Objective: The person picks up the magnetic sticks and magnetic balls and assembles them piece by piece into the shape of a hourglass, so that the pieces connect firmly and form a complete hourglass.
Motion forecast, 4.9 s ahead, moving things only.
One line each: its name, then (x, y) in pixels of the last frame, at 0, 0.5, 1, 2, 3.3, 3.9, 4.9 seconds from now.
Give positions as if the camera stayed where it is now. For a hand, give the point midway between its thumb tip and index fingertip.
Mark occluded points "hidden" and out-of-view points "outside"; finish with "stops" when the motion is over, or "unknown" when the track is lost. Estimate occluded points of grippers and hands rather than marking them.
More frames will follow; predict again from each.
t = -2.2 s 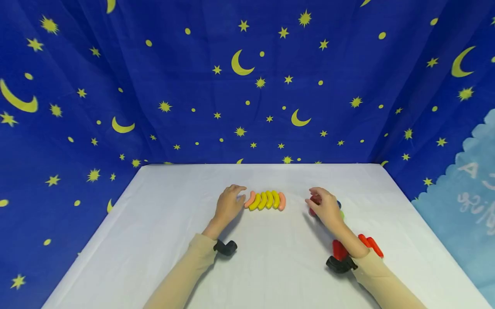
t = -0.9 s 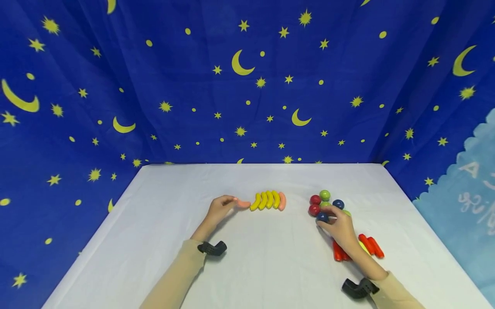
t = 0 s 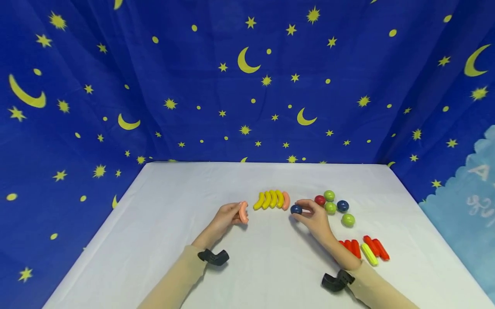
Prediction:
pink curved magnetic stick: (243, 213) (257, 227) (256, 233) (249, 235) (250, 237) (252, 243) (259, 250)
pink curved magnetic stick: (286, 201) (286, 201) (286, 201) (286, 199) (282, 216) (276, 221) (264, 217)
dark blue magnetic ball: (296, 209) (275, 213) (270, 216) (264, 221) (262, 220) (260, 224) (254, 227)
left hand: (244, 206) (260, 219) (264, 219) (258, 223) (257, 221) (262, 224) (260, 228)
right hand: (293, 209) (274, 212) (268, 215) (285, 196) (284, 217) (278, 220) (312, 208)

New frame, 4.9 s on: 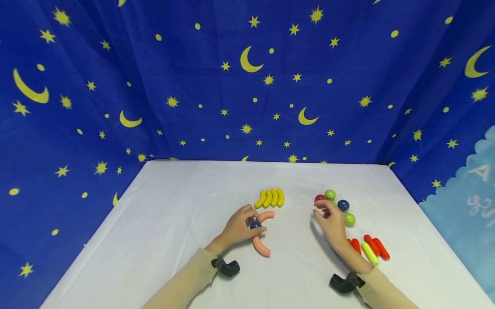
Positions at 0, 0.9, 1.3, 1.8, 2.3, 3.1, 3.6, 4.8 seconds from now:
pink curved magnetic stick: (260, 248) (258, 247) (257, 247) (259, 247) (260, 248) (270, 252) (275, 252) (272, 257)
pink curved magnetic stick: (265, 215) (265, 216) (266, 217) (265, 216) (266, 215) (266, 218) (264, 220) (251, 232)
dark blue magnetic ball: (255, 226) (254, 226) (253, 226) (254, 226) (255, 227) (261, 233) (261, 236) (254, 248)
dark red magnetic ball: (326, 214) (323, 217) (295, 215) (277, 213) (276, 213) (272, 212) (272, 212) (258, 217)
yellow curved magnetic stick: (281, 197) (281, 197) (281, 197) (281, 197) (281, 197) (287, 200) (290, 210) (277, 218)
left hand: (261, 227) (257, 227) (257, 228) (257, 227) (261, 227) (265, 236) (266, 239) (263, 221)
right hand: (313, 207) (319, 215) (295, 216) (278, 215) (282, 199) (287, 200) (292, 213) (281, 220)

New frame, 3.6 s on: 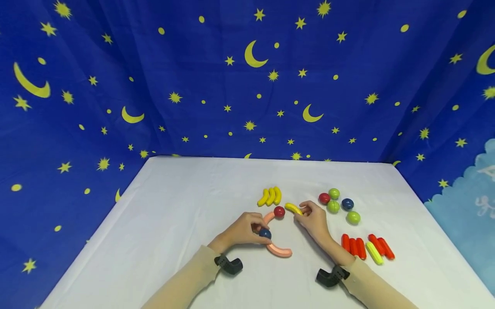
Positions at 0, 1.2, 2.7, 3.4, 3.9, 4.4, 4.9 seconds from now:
pink curved magnetic stick: (268, 219) (254, 231) (248, 239) (249, 240) stops
dark blue magnetic ball: (265, 234) (257, 246) (259, 249) (259, 250) (259, 250) (259, 250) (265, 249)
dark red magnetic ball: (279, 212) (265, 217) (252, 216) stops
yellow curved magnetic stick: (294, 209) (280, 216) (266, 212) stops
green magnetic ball: (333, 207) (333, 207) (319, 210) (282, 220) stops
left hand: (269, 238) (266, 219) (258, 215) stops
right hand: (296, 211) (284, 219) (315, 206) (281, 220) (285, 224) (270, 250) (273, 248)

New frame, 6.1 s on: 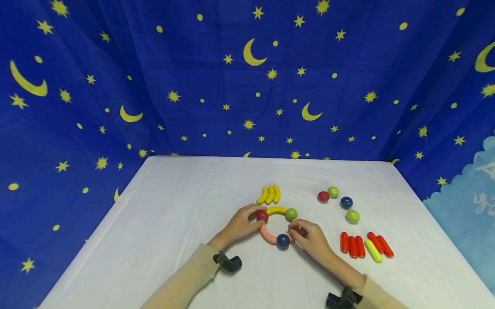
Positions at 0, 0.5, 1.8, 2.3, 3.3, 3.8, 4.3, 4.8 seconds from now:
red straight magnetic stick: (385, 246) (385, 246) (382, 243) (386, 238) (317, 208) (303, 204) (297, 204) (296, 205)
right hand: (288, 230) (330, 226) (381, 236) (392, 229) (318, 200) (303, 197) (295, 203) (293, 206)

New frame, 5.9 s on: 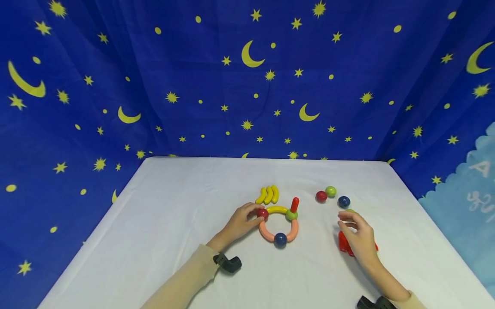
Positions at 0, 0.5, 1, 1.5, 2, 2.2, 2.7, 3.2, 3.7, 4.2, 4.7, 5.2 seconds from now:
pink curved magnetic stick: (295, 230) (295, 230) (295, 230) (295, 230) (295, 230) (295, 230) hidden hidden hidden (288, 214) (284, 214) (281, 212)
pink curved magnetic stick: (265, 233) (265, 233) (265, 233) (265, 233) (265, 233) (265, 233) (265, 233) (265, 233) (266, 235) (277, 240) (288, 242) (292, 238)
dark blue magnetic ball: (280, 239) (280, 239) (280, 239) (280, 239) (280, 239) (280, 239) (280, 239) (280, 239) (282, 241) (291, 231) (294, 227) (294, 222)
dark red magnetic ball: (262, 214) (262, 214) (263, 214) (262, 214) (262, 215) (262, 214) (263, 214) (263, 214) (261, 218) (261, 229) (269, 241) (276, 243)
yellow curved magnetic stick: (277, 209) (277, 209) (277, 209) (277, 209) (277, 209) (277, 209) (277, 209) (277, 209) (274, 209) (268, 211) (261, 223) (264, 233)
green magnetic ball: (292, 215) (292, 215) (292, 215) (292, 215) (292, 215) (292, 215) (292, 215) (292, 215) (289, 213) (278, 209) (269, 212) (267, 214)
red straight magnetic stick: (295, 204) (295, 204) (295, 204) (295, 204) (295, 204) (295, 204) (295, 204) (295, 204) (291, 202) (278, 197) (268, 203) (265, 205)
red straight magnetic stick: (369, 238) (367, 235) (370, 236) (367, 229) (322, 223) (303, 223) (283, 230) (283, 228) (285, 229) (294, 222) (298, 216) (297, 211)
left hand: (263, 214) (263, 213) (263, 214) (263, 214) (263, 214) (263, 214) (263, 214) (263, 214) (263, 215) (262, 218) (262, 224) (265, 214)
right hand: (338, 218) (364, 229) (369, 233) (366, 222) (322, 218) (303, 218) (281, 225) (280, 229) (281, 232) (289, 225) (293, 218) (293, 215)

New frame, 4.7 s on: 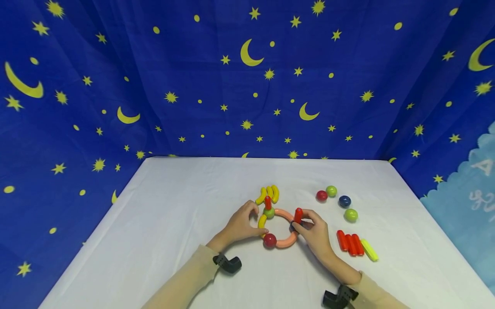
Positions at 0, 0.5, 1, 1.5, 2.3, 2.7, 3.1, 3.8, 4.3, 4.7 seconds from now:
pink curved magnetic stick: (288, 242) (292, 239) (297, 234) (299, 234) (299, 235) (299, 235) (299, 235) (299, 235) (299, 235) hidden
dark red magnetic ball: (269, 241) (276, 243) (284, 243) stops
yellow curved magnetic stick: (261, 223) (264, 233) (267, 235) stops
neon yellow straight magnetic stick: (370, 250) (370, 250) (370, 250) (370, 250) (370, 247) (370, 245) (369, 244) (323, 227) (290, 231) (287, 234)
left hand: (262, 224) (265, 214) stops
right hand: (293, 218) (293, 215) (291, 211) (299, 212) (358, 232) (366, 241) (365, 236) (322, 222) (290, 226) (285, 231)

